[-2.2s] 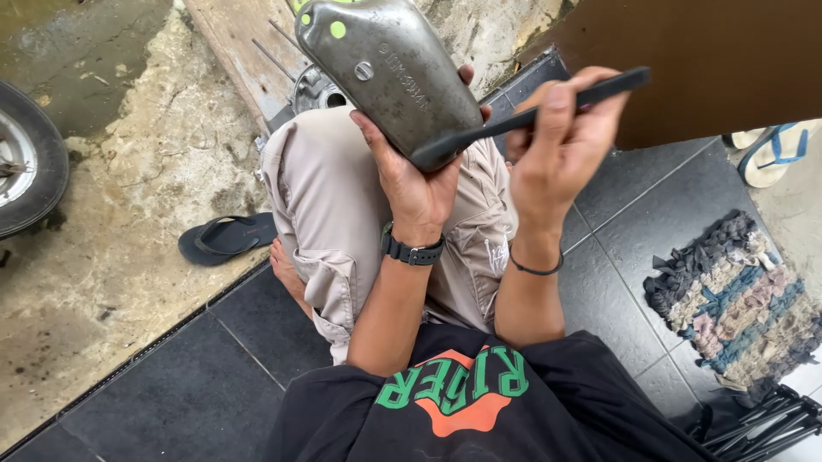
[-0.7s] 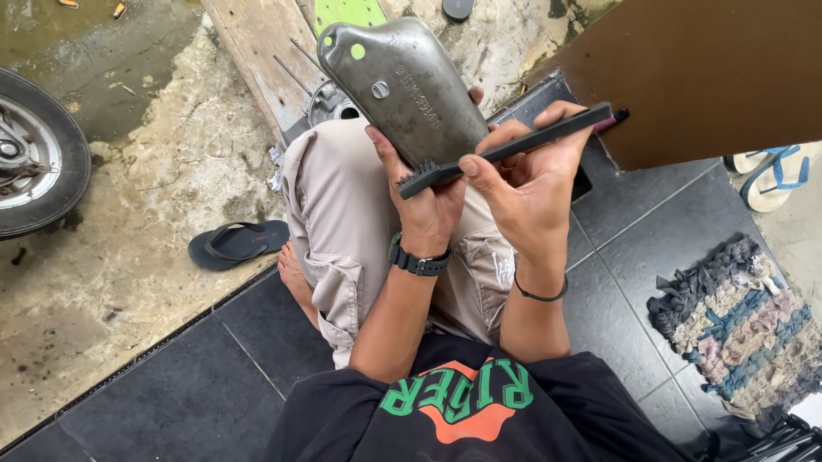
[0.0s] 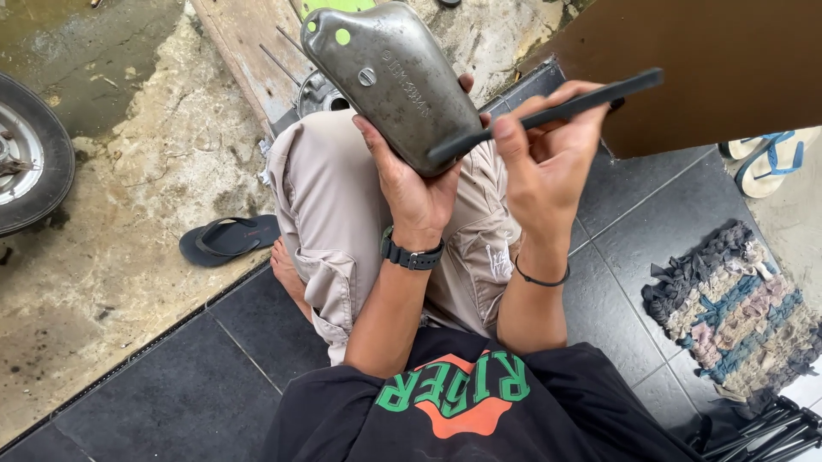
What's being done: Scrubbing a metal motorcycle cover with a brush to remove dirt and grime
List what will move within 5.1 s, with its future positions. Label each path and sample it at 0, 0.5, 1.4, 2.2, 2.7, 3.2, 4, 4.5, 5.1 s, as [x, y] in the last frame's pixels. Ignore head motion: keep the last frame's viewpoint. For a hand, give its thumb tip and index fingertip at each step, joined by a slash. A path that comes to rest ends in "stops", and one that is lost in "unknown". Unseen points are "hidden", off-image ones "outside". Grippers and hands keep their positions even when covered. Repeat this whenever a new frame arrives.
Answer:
black long-handled brush: [546, 115] [567, 105] [563, 108] [547, 113] [524, 122] [559, 113] [571, 112] [536, 121] [517, 123]
right hand: [498, 119]/[552, 97] [529, 102]/[583, 90] [529, 101]/[577, 91] [509, 109]/[554, 93] [480, 127]/[529, 106] [519, 114]/[567, 98] [531, 107]/[579, 93] [491, 128]/[541, 105] [476, 133]/[521, 106]

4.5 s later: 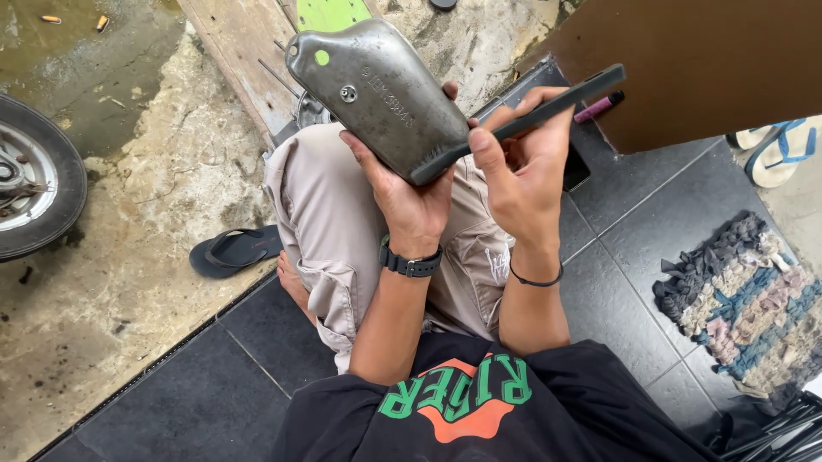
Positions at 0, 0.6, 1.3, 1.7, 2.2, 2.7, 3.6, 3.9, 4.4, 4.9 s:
black long-handled brush: [519, 126] [501, 128] [546, 116] [537, 120] [533, 117] [524, 121] [505, 125] [504, 125] [522, 123] [532, 114]
right hand: [475, 135]/[523, 110] [461, 140]/[504, 111] [512, 113]/[554, 99] [496, 122]/[544, 102] [496, 120]/[541, 101] [488, 122]/[533, 106] [465, 132]/[511, 106] [467, 134]/[509, 109] [487, 126]/[527, 101] [493, 120]/[539, 99]

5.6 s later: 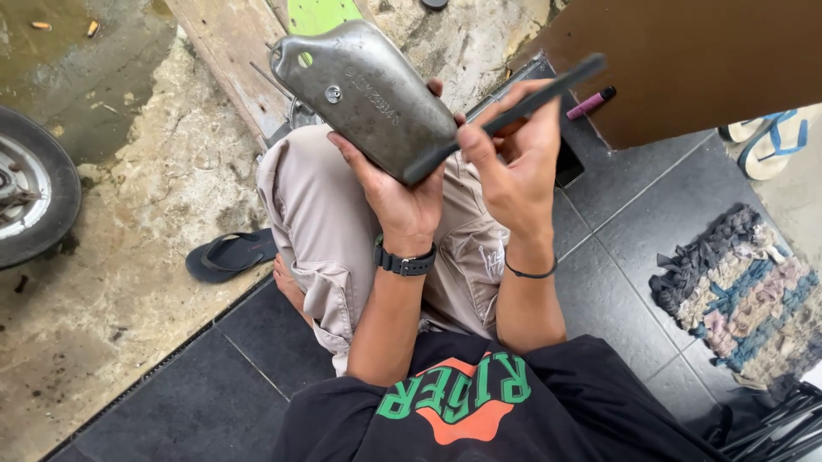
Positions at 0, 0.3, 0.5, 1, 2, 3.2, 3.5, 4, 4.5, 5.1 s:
black long-handled brush: [503, 121] [520, 113] [493, 123] [493, 125] [637, 83] hidden hidden hidden hidden hidden
black smartphone: [568, 163] [568, 163] [568, 163] [568, 163] [568, 163] [552, 147] [554, 148] [561, 139] [625, 115] [634, 113]
right hand: [464, 129]/[507, 100] [481, 117]/[525, 97] [453, 140]/[495, 109] [453, 143]/[498, 110] [621, 104]/[616, 87] [535, 169]/[574, 142] [540, 181]/[575, 157] [549, 170]/[588, 149] [586, 120]/[630, 132] [599, 106]/[628, 137]

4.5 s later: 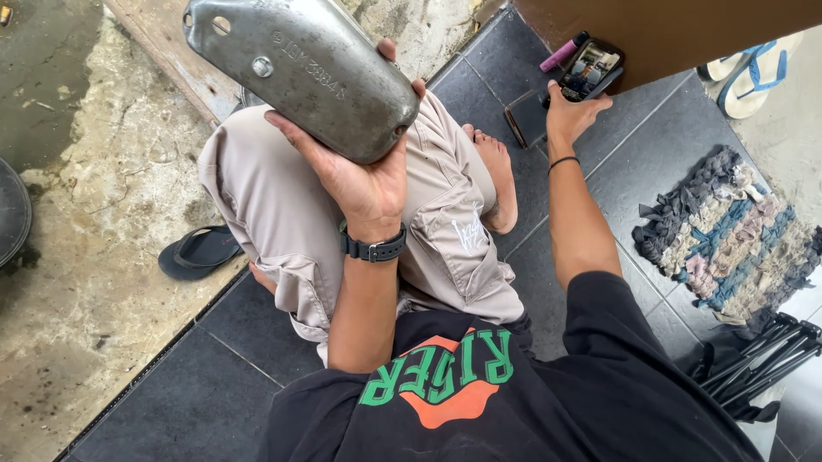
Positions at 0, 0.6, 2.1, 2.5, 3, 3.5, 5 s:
gray metal motorcycle cover: [306, 69] [303, 71] [304, 65] [303, 67] [306, 66] [306, 65] [336, 96]
black long-handled brush: hidden hidden [586, 104] [587, 103] [587, 107] [590, 113] [438, 144]
black smartphone: [590, 71] [601, 66] [592, 71] [592, 71] [592, 74] [568, 84] [568, 84]
left hand: [274, 125]/[306, 47] [271, 128]/[302, 50] [274, 122]/[301, 47] [273, 124]/[299, 48] [277, 123]/[303, 49] [278, 126]/[301, 51] [288, 162]/[336, 100]
right hand: [554, 80]/[599, 89] [566, 64]/[598, 94] [574, 98]/[580, 98] [577, 92]/[580, 101] [573, 95]/[581, 101] [586, 109]/[574, 106] [458, 163]/[452, 137]

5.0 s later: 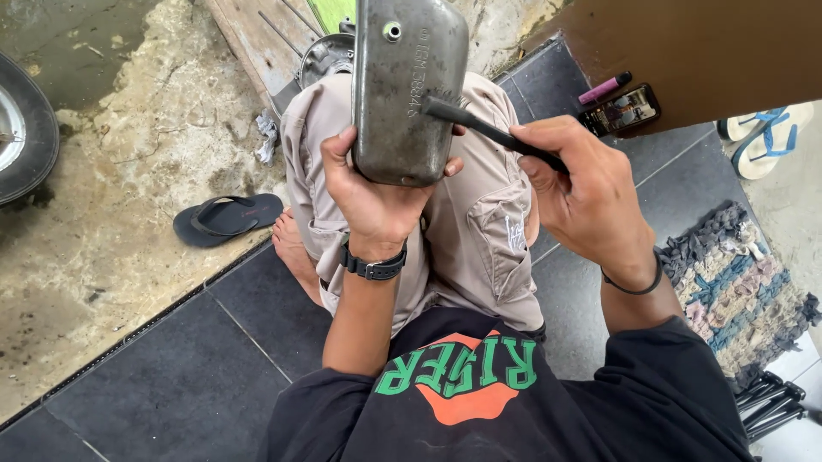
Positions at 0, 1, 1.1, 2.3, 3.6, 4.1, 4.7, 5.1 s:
gray metal motorcycle cover: [408, 77] [392, 63] [384, 63] [400, 57] [396, 63] [405, 93] [382, 40] [381, 33]
black long-handled brush: [503, 137] [476, 84] [472, 89] [470, 93] [484, 37] outside outside [474, 57]
left hand: [350, 133]/[406, 81] [351, 128]/[385, 89] [342, 127]/[386, 103] [443, 155]/[433, 104] [288, 63]/[358, 55] [301, 80]/[375, 54] [276, 79]/[335, 15] [277, 96]/[324, 3]
right hand: [519, 159]/[520, 133] [438, 129]/[461, 95] [436, 133]/[458, 99] [451, 147]/[449, 90] [469, 69]/[447, 46] [450, 39]/[445, 12] outside [481, 89]/[490, 53]

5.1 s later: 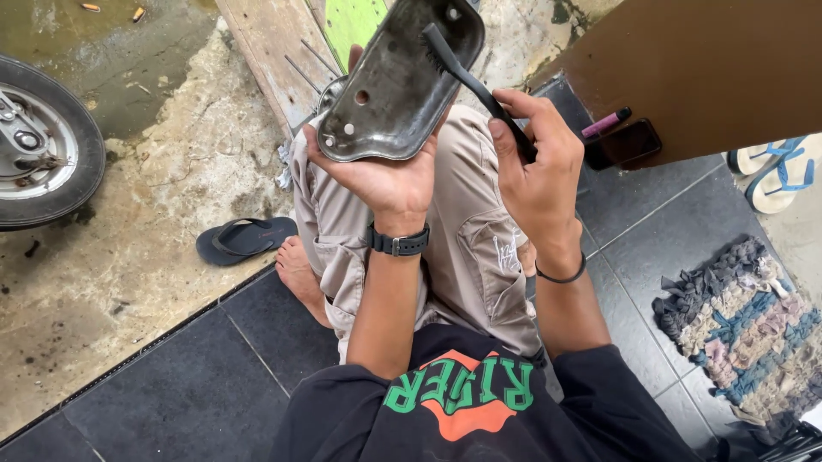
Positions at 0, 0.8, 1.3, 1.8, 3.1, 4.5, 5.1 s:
gray metal motorcycle cover: [403, 74] [426, 88] [440, 100] [441, 101] [447, 107] [443, 104] [413, 80]
black long-handled brush: [485, 96] [493, 104] [490, 127] [457, 160] [460, 159] [495, 121] [460, 109]
left hand: [309, 126]/[355, 49] [330, 127]/[383, 59] [344, 128]/[400, 68] [349, 133]/[403, 70] [353, 127]/[405, 77] [349, 129]/[399, 75] [318, 112]/[366, 47]
right hand: [491, 124]/[499, 93] [504, 123]/[513, 122] [501, 153]/[507, 144] [469, 182]/[478, 172] [474, 183]/[481, 171] [508, 142]/[517, 137] [470, 133]/[480, 122]

